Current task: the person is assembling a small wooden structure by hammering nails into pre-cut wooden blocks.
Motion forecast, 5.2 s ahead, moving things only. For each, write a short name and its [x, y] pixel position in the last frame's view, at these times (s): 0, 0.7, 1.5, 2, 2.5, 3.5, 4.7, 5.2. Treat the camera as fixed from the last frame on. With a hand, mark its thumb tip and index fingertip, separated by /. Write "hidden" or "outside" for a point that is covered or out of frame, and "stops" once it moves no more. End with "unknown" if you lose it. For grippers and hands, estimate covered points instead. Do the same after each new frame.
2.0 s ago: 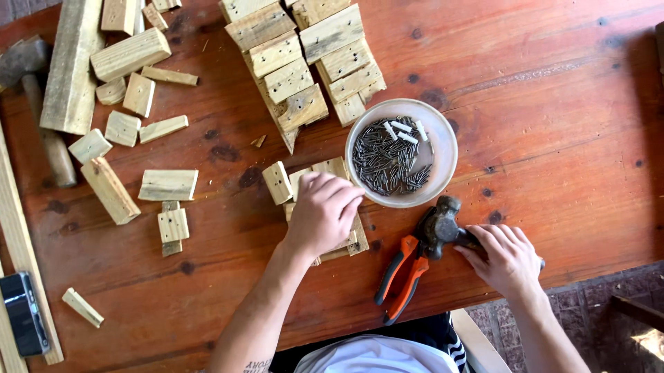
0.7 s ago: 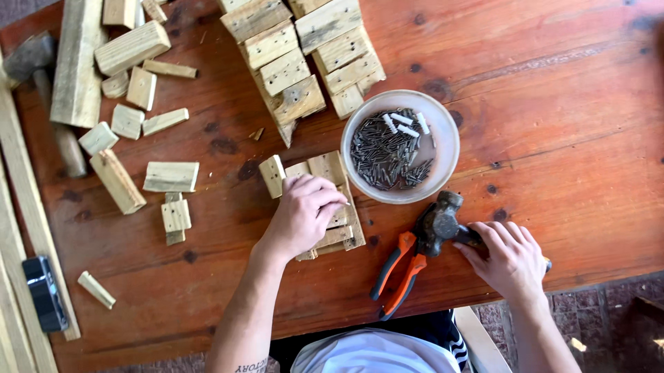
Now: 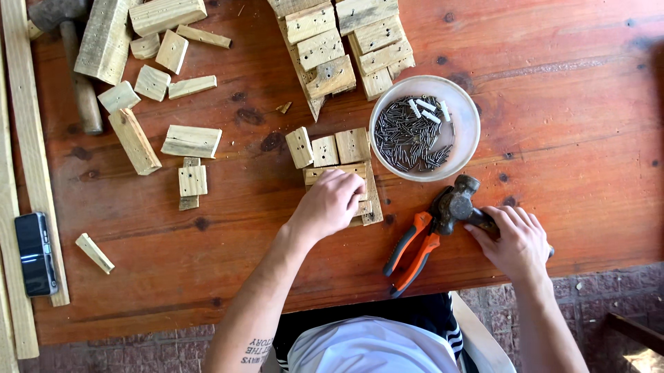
ball-peen hammer: [477, 216] [485, 220] [407, 212] [421, 214] [391, 207] [454, 229] [452, 226] [453, 223]
small nail: [368, 185] [363, 196] [365, 194] [359, 195] hidden hidden hidden hidden
left hand: [356, 194]/[358, 193] [361, 200]/[356, 194] [365, 198]/[362, 190] [345, 214]/[344, 206] [343, 212]/[343, 205] [370, 195]/[366, 195] [394, 131]/[395, 127] [401, 129]/[408, 129]
right hand: [469, 224]/[484, 210] [478, 231]/[489, 216] [405, 223]/[411, 233] [420, 228]/[423, 243] [393, 223]/[395, 214] [455, 238]/[461, 222] [452, 238]/[461, 217] [453, 235]/[460, 216]

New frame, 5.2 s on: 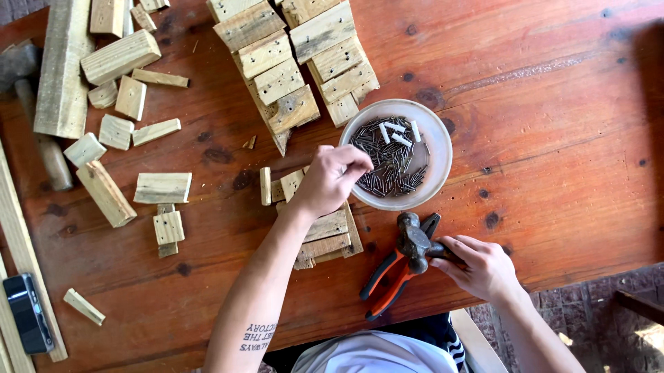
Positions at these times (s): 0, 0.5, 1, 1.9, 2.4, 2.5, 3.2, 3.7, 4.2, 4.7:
ball-peen hammer: [434, 249] [443, 243] [408, 255] [404, 257] [394, 258] [389, 255] [334, 245] [378, 275] [334, 255] [324, 251]
small nail: [370, 170] [294, 223] [291, 232] [297, 233] [300, 235] [296, 235] [295, 233] [296, 235] hidden hidden
left hand: [366, 166]/[373, 166] [291, 226]/[294, 218] [289, 233]/[291, 229] [295, 233]/[296, 232] [298, 236]/[299, 236] [297, 236]/[298, 234] [296, 235]/[294, 235] [293, 252]/[288, 235] [296, 252]/[279, 228] [295, 251]/[280, 226]
right hand: [434, 262]/[440, 241] [443, 258]/[444, 239] [404, 269]/[406, 248] [400, 272]/[402, 250] [392, 272]/[394, 250] [387, 271]/[389, 248] [333, 260]/[337, 251] [364, 282]/[362, 301] [340, 270]/[342, 281] [331, 264]/[335, 254]

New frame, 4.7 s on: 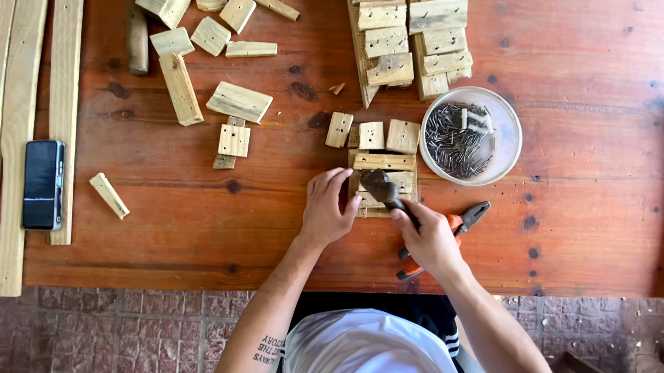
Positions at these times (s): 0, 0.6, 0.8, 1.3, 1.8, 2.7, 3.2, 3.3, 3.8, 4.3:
ball-peen hammer: [393, 202] [476, 220] [473, 226] [479, 231] [466, 229] stops
left hand: [358, 198]/[352, 171] [368, 184]/[369, 179] [373, 176]/[372, 164] [400, 149]/[403, 148] [435, 135]/[433, 142] [433, 134]/[453, 129] [449, 139]/[455, 131] [449, 141]/[453, 130] [459, 125]/[457, 125] [451, 129]/[451, 129]
right hand: [400, 213]/[401, 209] [473, 233]/[476, 222] [470, 238]/[477, 226] [473, 239]/[480, 226] [466, 241]/[477, 225] [465, 241]/[474, 227] stops

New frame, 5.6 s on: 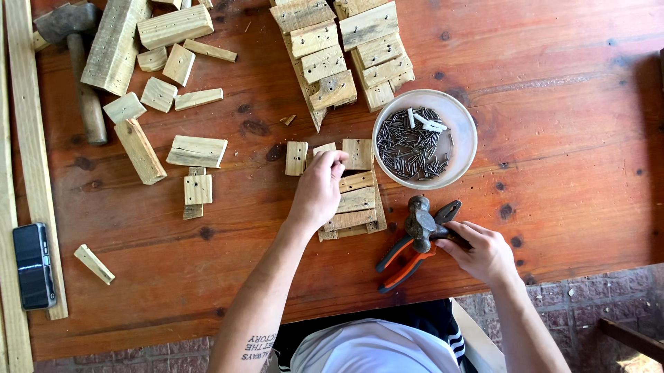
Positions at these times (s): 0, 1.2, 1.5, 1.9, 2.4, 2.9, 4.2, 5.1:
ball-peen hammer: [438, 231] [438, 230] [435, 212] [401, 191] [417, 190] [415, 188] [433, 228] [433, 226]
small nail: [345, 161] [369, 177] [366, 171] [363, 172] hidden hidden hidden hidden
left hand: [337, 165]/[350, 164] [361, 177]/[367, 178] [364, 179]/[369, 169] [364, 186]/[364, 167] [350, 199]/[350, 192] [349, 197]/[350, 190] [368, 180]/[364, 182] [398, 149]/[395, 152]
right hand: [440, 241]/[445, 225] [441, 240]/[448, 225] [433, 227]/[433, 218] [401, 207]/[404, 192] [415, 210]/[417, 200] [414, 205]/[416, 189] [434, 239]/[438, 221] [436, 237]/[438, 220]

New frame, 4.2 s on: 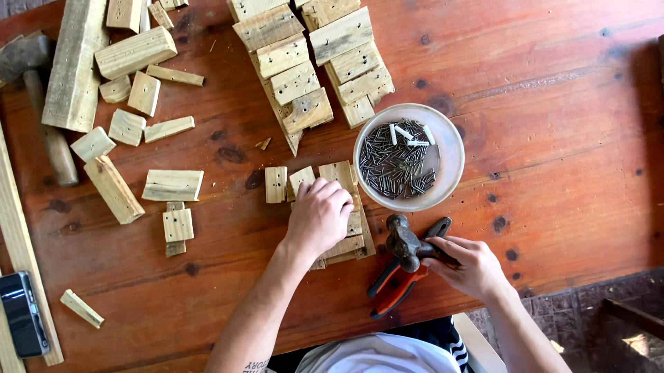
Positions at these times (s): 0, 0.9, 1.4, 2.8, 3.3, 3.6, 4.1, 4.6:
ball-peen hammer: [422, 249] [422, 246] [421, 245] [339, 220] [344, 219] [348, 228] [330, 229] [333, 229]
left hand: [351, 205]/[347, 207] [380, 169]/[377, 172] [300, 209]/[302, 204] [305, 218]/[303, 217] [303, 224]/[298, 213] stops
right hand: [424, 261]/[427, 241] [425, 259]/[427, 239] [425, 257]/[427, 239] [341, 238]/[341, 224] [348, 235]/[346, 221] [346, 242]/[347, 247] [338, 239]/[343, 242] [338, 245]/[343, 228]

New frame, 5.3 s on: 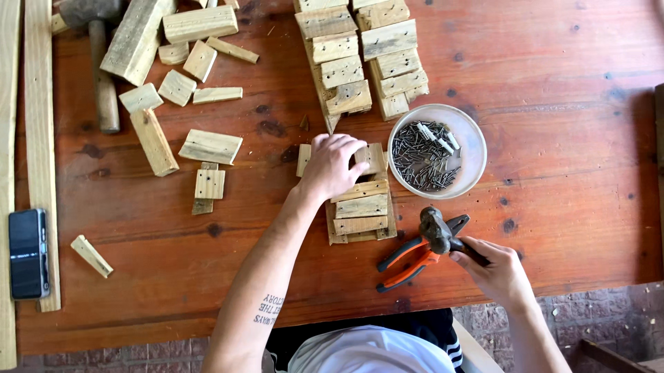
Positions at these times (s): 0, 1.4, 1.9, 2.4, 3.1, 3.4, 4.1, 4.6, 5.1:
ball-peen hammer: [452, 241] [469, 237] [470, 234] [470, 234] [471, 232] [471, 232] [471, 231] [464, 225] [410, 187]
small nail: hidden hidden hidden hidden hidden [439, 138] [379, 170] [381, 170] [373, 170]
left hand: [368, 163]/[365, 143] [408, 151]/[419, 155] [416, 149]/[420, 154] [419, 149]/[417, 158] [423, 150]/[423, 149] [429, 142]/[442, 138] [376, 171]/[379, 171] [376, 173]/[381, 168] [377, 177]/[378, 143]
right hand: [455, 255]/[457, 241] [470, 250]/[476, 233] [472, 248]/[475, 231] [471, 248]/[476, 232] [472, 243]/[474, 228] [473, 244]/[475, 229] [472, 243]/[473, 229] [464, 238]/[463, 226] [411, 202]/[416, 185]

